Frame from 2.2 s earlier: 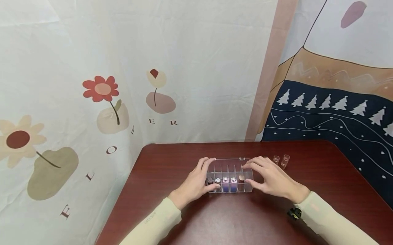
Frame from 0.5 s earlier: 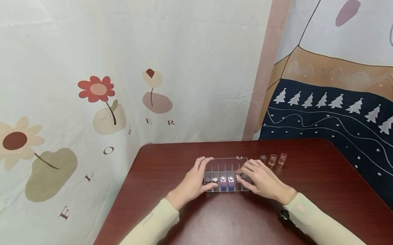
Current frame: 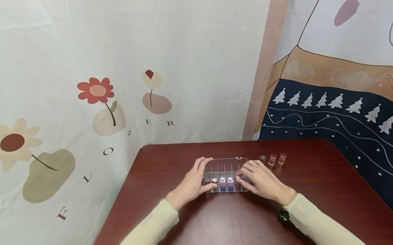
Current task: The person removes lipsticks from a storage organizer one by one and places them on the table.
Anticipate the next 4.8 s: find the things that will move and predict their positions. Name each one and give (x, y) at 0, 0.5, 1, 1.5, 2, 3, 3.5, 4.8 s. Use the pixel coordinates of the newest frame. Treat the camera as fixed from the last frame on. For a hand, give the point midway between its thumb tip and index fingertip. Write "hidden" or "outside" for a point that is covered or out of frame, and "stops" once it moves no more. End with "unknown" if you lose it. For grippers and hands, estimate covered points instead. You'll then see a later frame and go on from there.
slim brown lipstick: (238, 182) (239, 181) (239, 180) (241, 176) (245, 172) (252, 166) (259, 165) (279, 162)
right hand: (233, 180) (233, 180) (233, 177) (236, 172) (240, 169) (251, 163) (256, 162) (276, 159)

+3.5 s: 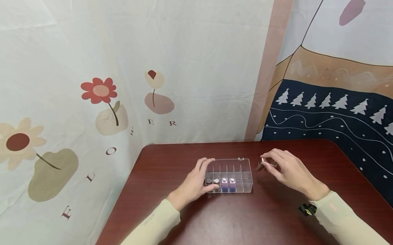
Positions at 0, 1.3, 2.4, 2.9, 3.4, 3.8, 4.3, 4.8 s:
slim brown lipstick: (261, 166) (281, 163) (294, 163) stops
right hand: (259, 163) (279, 160) (293, 160) (291, 159) (291, 158) (290, 157) stops

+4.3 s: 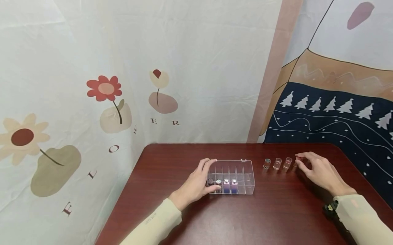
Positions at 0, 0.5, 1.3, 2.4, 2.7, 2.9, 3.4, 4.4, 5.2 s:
right hand: (292, 159) (293, 158) (290, 156) (272, 158) (265, 160) (259, 163) (249, 168) (232, 178) (229, 182)

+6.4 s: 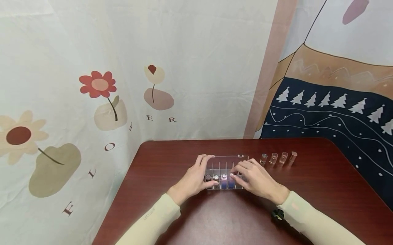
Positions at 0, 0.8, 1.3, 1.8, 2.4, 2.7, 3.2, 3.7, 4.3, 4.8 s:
pink and blue gradient lipstick: (232, 181) (235, 175) (238, 170) (247, 164) (257, 159) (260, 159) (265, 160) (266, 162) (267, 166) (267, 168)
right hand: (227, 176) (231, 171) (236, 165) (245, 159) (255, 155) (258, 154) (262, 156) (264, 158) (263, 162) (263, 164)

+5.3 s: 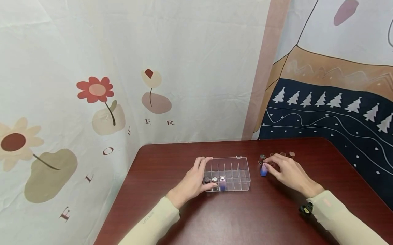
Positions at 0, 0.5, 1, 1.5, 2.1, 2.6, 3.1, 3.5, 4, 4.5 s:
right hand: (260, 166) (259, 166) (259, 165) (259, 164) (256, 163) (245, 166) (234, 170) (227, 174) (221, 176) (216, 179)

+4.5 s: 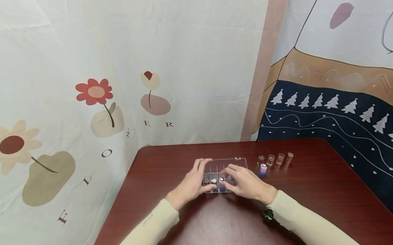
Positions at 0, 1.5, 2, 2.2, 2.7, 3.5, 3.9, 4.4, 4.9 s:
pink and blue gradient lipstick: (222, 185) (223, 185) (223, 184) (224, 183) (225, 180) (231, 177) (237, 175) (245, 169) (252, 164)
right hand: (216, 180) (215, 182) (218, 180) (218, 180) (220, 178) (228, 175) (233, 173) (242, 167) (249, 163)

